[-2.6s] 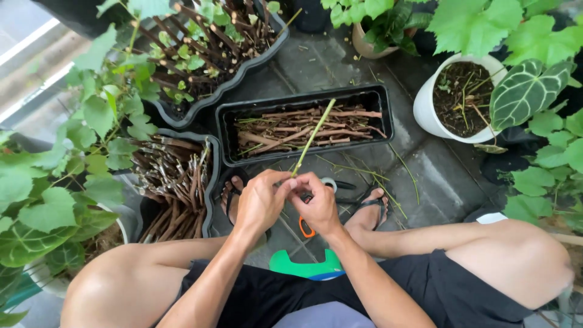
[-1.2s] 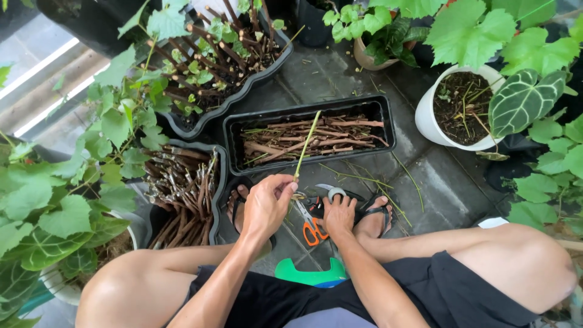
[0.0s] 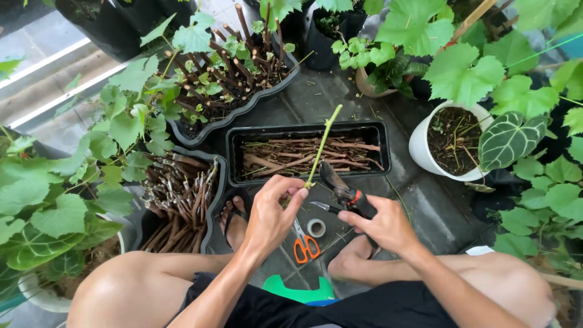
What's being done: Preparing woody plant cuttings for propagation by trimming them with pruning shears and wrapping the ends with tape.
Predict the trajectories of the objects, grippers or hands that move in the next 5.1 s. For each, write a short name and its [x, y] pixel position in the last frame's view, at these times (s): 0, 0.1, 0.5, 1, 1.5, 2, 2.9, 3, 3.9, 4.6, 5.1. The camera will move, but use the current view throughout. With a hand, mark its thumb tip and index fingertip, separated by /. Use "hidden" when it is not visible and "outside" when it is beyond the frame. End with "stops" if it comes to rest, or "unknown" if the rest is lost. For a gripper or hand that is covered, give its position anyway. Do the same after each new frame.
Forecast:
green stem cutting: [320, 152] [322, 155] [322, 154] [329, 171] [327, 173] [324, 187] [307, 194] [307, 192] [306, 190] [316, 203] [314, 203]
black and red pruning shears: [348, 196] [348, 196] [358, 196] [357, 208] [351, 209] [347, 220] [368, 211] [365, 210] [344, 217] [343, 213] [335, 223]
left hand: [305, 191]/[305, 187] [307, 193]/[308, 189] [304, 189]/[305, 186] [307, 194]/[309, 189] [306, 195]/[309, 191] [307, 210]/[307, 206] [306, 201]/[305, 198] [305, 199]/[305, 196] [304, 197]/[305, 194] [311, 210]/[312, 209] [309, 209]/[310, 206]
right hand: [340, 217]/[352, 219] [345, 214]/[361, 220] [343, 208]/[347, 214] [345, 220]/[346, 216] [342, 224]/[344, 221] [341, 233]/[348, 235] [337, 234]/[347, 251] [342, 228]/[345, 249] [337, 229]/[347, 221] [326, 218]/[338, 222] [330, 214]/[336, 223]

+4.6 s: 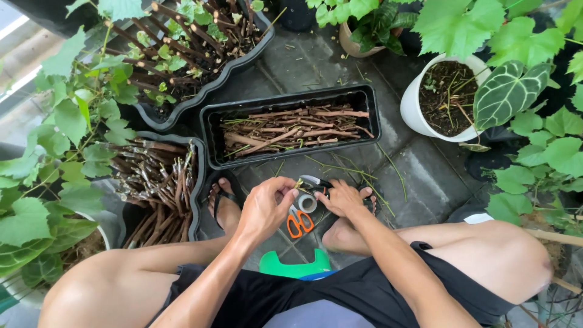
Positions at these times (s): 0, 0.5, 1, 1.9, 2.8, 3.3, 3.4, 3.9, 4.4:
green stem cutting: [299, 183] [296, 183] [296, 183] [304, 182] [305, 190] [307, 188] [305, 189] [308, 191] [308, 194]
black and red pruning shears: [324, 195] [314, 208] stops
left hand: [294, 191]/[295, 189] [291, 190]/[292, 187] [293, 191]/[293, 187] [297, 185]/[303, 182] [304, 192]/[304, 192] stops
right hand: [316, 193]/[329, 195] [321, 188]/[328, 196] [327, 194]/[330, 190] [330, 184]/[320, 186] [319, 189]/[312, 190] [320, 186]/[310, 191] [319, 188]/[311, 192] [318, 191]/[309, 196] [321, 191]/[315, 194]

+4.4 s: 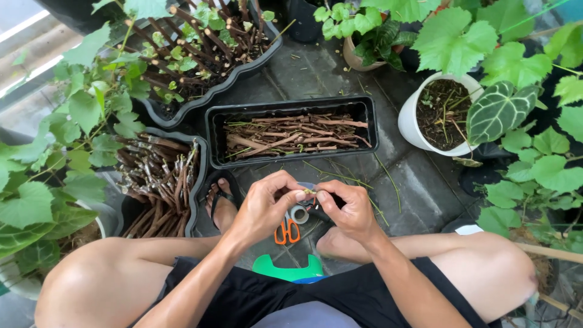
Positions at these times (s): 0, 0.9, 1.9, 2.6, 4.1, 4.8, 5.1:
green stem cutting: [308, 192] [301, 176] [306, 181] [304, 185] [310, 185] stops
right hand: [320, 190]/[314, 193] [313, 193]/[309, 173] [324, 184]/[313, 179] [313, 187]/[308, 181] [325, 184]/[316, 187] [321, 183]/[312, 185] [320, 187]/[311, 191]

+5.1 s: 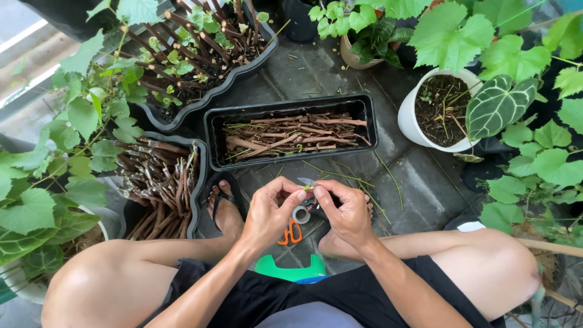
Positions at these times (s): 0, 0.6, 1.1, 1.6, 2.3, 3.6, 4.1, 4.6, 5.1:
green stem cutting: [307, 188] [299, 179] [291, 173] [292, 171] [296, 177] [304, 181] [296, 180] stops
black-handled grafting knife: [313, 185] [315, 171] [305, 182] [309, 180] hidden [317, 188] hidden hidden hidden
left hand: [306, 192]/[306, 193] [295, 187]/[299, 188] [293, 183]/[292, 181] [292, 181]/[294, 182] [291, 185]/[286, 197] [302, 186]/[296, 199] [293, 186]/[289, 197] [300, 187]/[295, 186] [300, 186]/[294, 184]
right hand: [316, 187]/[307, 191] [325, 179]/[314, 171] [310, 190]/[304, 172] [311, 187]/[305, 173] [395, 145]/[389, 129] [324, 194]/[319, 177] [383, 161]/[374, 176] [317, 197]/[303, 179] [315, 194]/[303, 178]

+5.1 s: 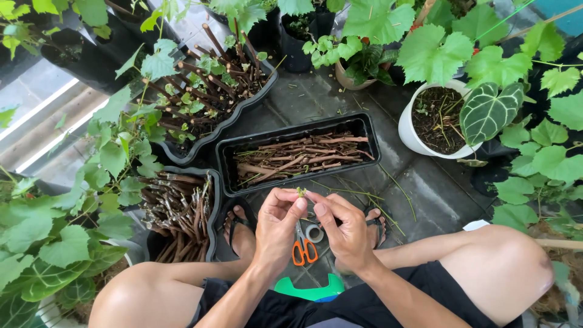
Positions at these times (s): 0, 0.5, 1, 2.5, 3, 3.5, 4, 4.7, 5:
green stem cutting: [301, 192] [301, 211] [298, 195] [304, 199] [304, 193] [304, 200] [306, 202] [302, 202] [302, 204]
black-handled grafting knife: hidden [402, 144] [335, 206] [324, 205] [348, 187] [331, 201] [328, 206] [348, 190] [332, 218]
left hand: [304, 201]/[299, 200] [300, 221]/[295, 227] [293, 200]/[294, 210] [303, 204]/[299, 202] [300, 199]/[303, 197] [306, 204]/[316, 206] [309, 208]/[308, 229] [299, 204]/[318, 223] [306, 208]/[309, 231]
right hand: [318, 207]/[307, 194] [398, 155]/[385, 153] [331, 209]/[320, 187] [325, 212]/[312, 198] [343, 190]/[328, 178] [329, 210]/[318, 188] [321, 215]/[313, 191] [345, 202]/[331, 182] [322, 217]/[310, 195]

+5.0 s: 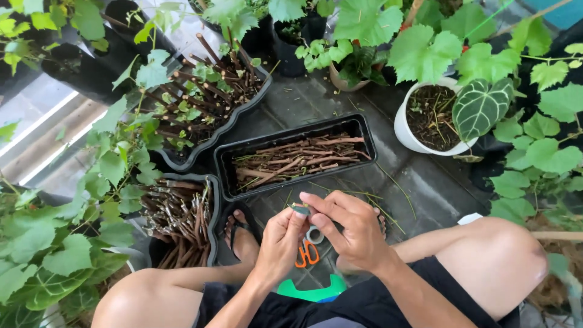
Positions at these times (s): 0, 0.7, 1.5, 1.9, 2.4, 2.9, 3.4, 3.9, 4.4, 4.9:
green stem cutting: [297, 205] [292, 199] [293, 183] [291, 173] [286, 170] [305, 185] [305, 182] [292, 205] hidden hidden
black and red pruning shears: [327, 223] [327, 223] [325, 219] [320, 219] [320, 214] [317, 220] [318, 219] [320, 218] [327, 219] [326, 203]
black-handled grafting knife: [305, 210] [356, 162] [333, 198] [311, 196] stops
left hand: [302, 208]/[306, 231] [290, 204]/[310, 207] [274, 198]/[275, 191] [271, 199]/[275, 192] [279, 200]/[281, 189] [286, 207]/[290, 198] [286, 203]/[290, 201] [289, 208]/[293, 204] [297, 223]/[307, 207] [320, 244]/[336, 231]
right hand: [316, 216]/[304, 195] [359, 174]/[345, 160] [326, 212]/[334, 197] [323, 228]/[328, 215] [316, 227]/[319, 214] [316, 229]/[320, 216] [317, 229]/[321, 218] [318, 226]/[323, 217] [326, 230]/[333, 214] [330, 178]/[330, 180]

